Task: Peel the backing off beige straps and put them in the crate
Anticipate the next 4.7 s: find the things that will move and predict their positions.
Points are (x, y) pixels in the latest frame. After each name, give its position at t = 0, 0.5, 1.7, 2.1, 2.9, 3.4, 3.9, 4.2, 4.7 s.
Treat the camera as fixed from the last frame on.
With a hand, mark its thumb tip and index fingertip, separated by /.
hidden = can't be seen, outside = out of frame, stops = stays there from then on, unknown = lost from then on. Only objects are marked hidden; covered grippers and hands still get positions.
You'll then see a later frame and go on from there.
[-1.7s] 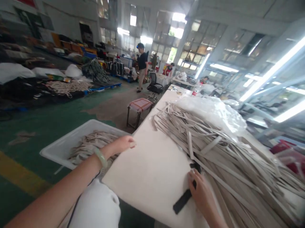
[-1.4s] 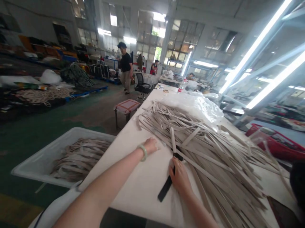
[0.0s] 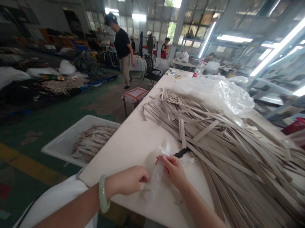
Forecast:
beige strap: hidden hidden (172, 140) (173, 144) (174, 157) (163, 164) (158, 174) (153, 180) (166, 178)
clear plastic strip: (156, 174) (155, 177) (149, 188) (149, 191) (134, 201) (137, 193) (139, 191) (138, 192) (159, 183)
left hand: (151, 182)/(148, 184) (154, 153)/(149, 155) (158, 171)/(156, 171) (157, 180)/(149, 183) (152, 185)/(145, 189) (155, 177)/(148, 182) (153, 183)/(145, 186) (154, 183)/(147, 185) (148, 226)/(147, 223)
right hand: (160, 157)/(155, 161) (153, 166)/(155, 175) (160, 166)/(162, 164) (165, 155)/(159, 156) (169, 152)/(161, 154) (160, 162)/(154, 162) (164, 159)/(159, 159) (176, 151)/(167, 156) (206, 143)/(195, 144)

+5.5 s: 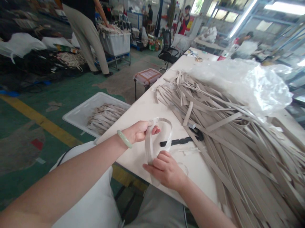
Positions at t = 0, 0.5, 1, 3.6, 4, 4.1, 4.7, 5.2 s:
beige strap: (156, 120) (150, 121) (149, 119) (101, 136) hidden hidden hidden hidden
beige strap: hidden hidden hidden hidden hidden hidden (198, 145) (188, 149)
clear plastic strip: (160, 120) (157, 119) (157, 116) (85, 135) hidden hidden hidden hidden
left hand: (156, 122)/(158, 124) (175, 148)/(176, 141) (133, 140)/(139, 146) (64, 115)/(68, 117) unknown
right hand: (150, 171)/(142, 168) (175, 140)/(172, 149) (174, 137)/(170, 146) (107, 133)/(113, 136) (127, 118)/(134, 118) (141, 123)/(147, 122) (207, 162)/(209, 162) (195, 173)/(196, 179)

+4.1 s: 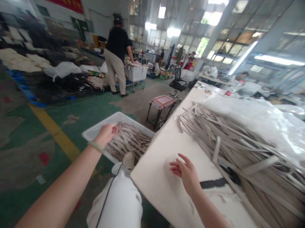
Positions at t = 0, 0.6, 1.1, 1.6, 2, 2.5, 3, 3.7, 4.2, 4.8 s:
beige strap: hidden (236, 191) (234, 199) (249, 176) (208, 165) (210, 164) (210, 171) (208, 160) (198, 149) (217, 174)
clear plastic strip: hidden hidden hidden (207, 159) (202, 164) (201, 166) (205, 172) (195, 175) (139, 153) (207, 188)
left hand: (125, 123)/(126, 124) (198, 171)/(196, 172) (234, 167)/(232, 168) (191, 155)/(176, 157) (211, 183)/(196, 170) (207, 166)/(195, 160) (215, 185)/(210, 177) (213, 175)/(196, 174) unknown
right hand: (177, 157)/(178, 155) (255, 220)/(258, 221) outside (246, 189)/(234, 188) (194, 177)/(192, 187) (194, 175)/(190, 179) (203, 176)/(200, 182) (195, 182)/(190, 186) (188, 188)/(184, 191) (228, 161)/(216, 168)

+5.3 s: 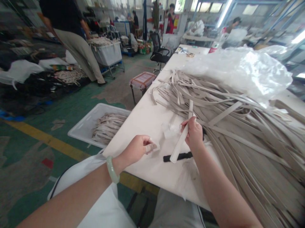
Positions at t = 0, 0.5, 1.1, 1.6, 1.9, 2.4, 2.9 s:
beige strap: (187, 129) (184, 119) (195, 124) (189, 129) (188, 130) (179, 130) (164, 136)
clear plastic strip: (153, 147) (154, 152) (134, 169) (133, 168) (133, 169) (138, 176) (136, 182)
left hand: (161, 147)/(154, 151) (167, 152)/(160, 155) (161, 143)/(156, 147) (160, 144)/(155, 149) (159, 146)/(156, 149) (164, 153)/(159, 156) (161, 150)/(158, 153)
right hand: (194, 115)/(183, 125) (173, 124)/(169, 130) (176, 124)/(171, 131) (165, 134)/(162, 139) (165, 134)/(161, 139) (170, 127)/(160, 137) (159, 137)/(149, 135)

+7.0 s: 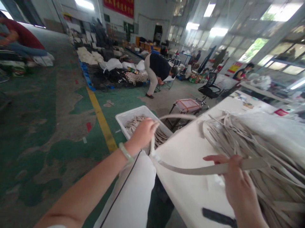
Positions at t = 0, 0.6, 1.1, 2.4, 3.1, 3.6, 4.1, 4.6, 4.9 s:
beige strap: hidden hidden hidden (252, 166) (254, 190) (236, 181) (256, 195) (244, 189) (245, 192)
clear plastic strip: (215, 184) (215, 184) (220, 182) hidden (194, 197) (202, 194) (203, 200) (203, 202) (203, 209)
left hand: (156, 127)/(154, 130) (138, 106)/(138, 108) (194, 170)/(195, 167) unknown
right hand: (224, 157)/(204, 162) (182, 148)/(183, 147) (231, 200)/(229, 192) (231, 188)/(227, 188) (237, 195)/(232, 195) (210, 194)/(207, 198) (236, 196)/(231, 196) (222, 201)/(216, 200) (229, 196)/(214, 189)

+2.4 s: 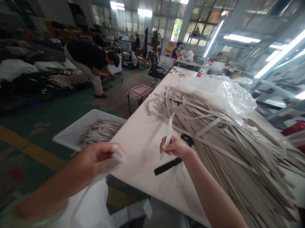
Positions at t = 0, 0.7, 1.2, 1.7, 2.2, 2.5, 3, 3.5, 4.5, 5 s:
beige strap: (171, 120) (176, 136) (170, 136) (177, 138) (172, 139) (172, 141) (167, 152) (167, 157) (154, 165) (170, 161)
clear plastic strip: hidden (136, 170) (147, 162) (146, 167) (147, 168) (147, 173) (141, 178) (135, 184) (139, 180) (156, 173)
right hand: (162, 144)/(164, 145) (167, 147)/(168, 147) (154, 158)/(155, 162) (166, 148)/(166, 149) (156, 158)/(155, 159) (162, 150)/(153, 153) (161, 155)/(150, 155) (160, 157)/(150, 153) (158, 157)/(148, 154) (189, 138)/(183, 144)

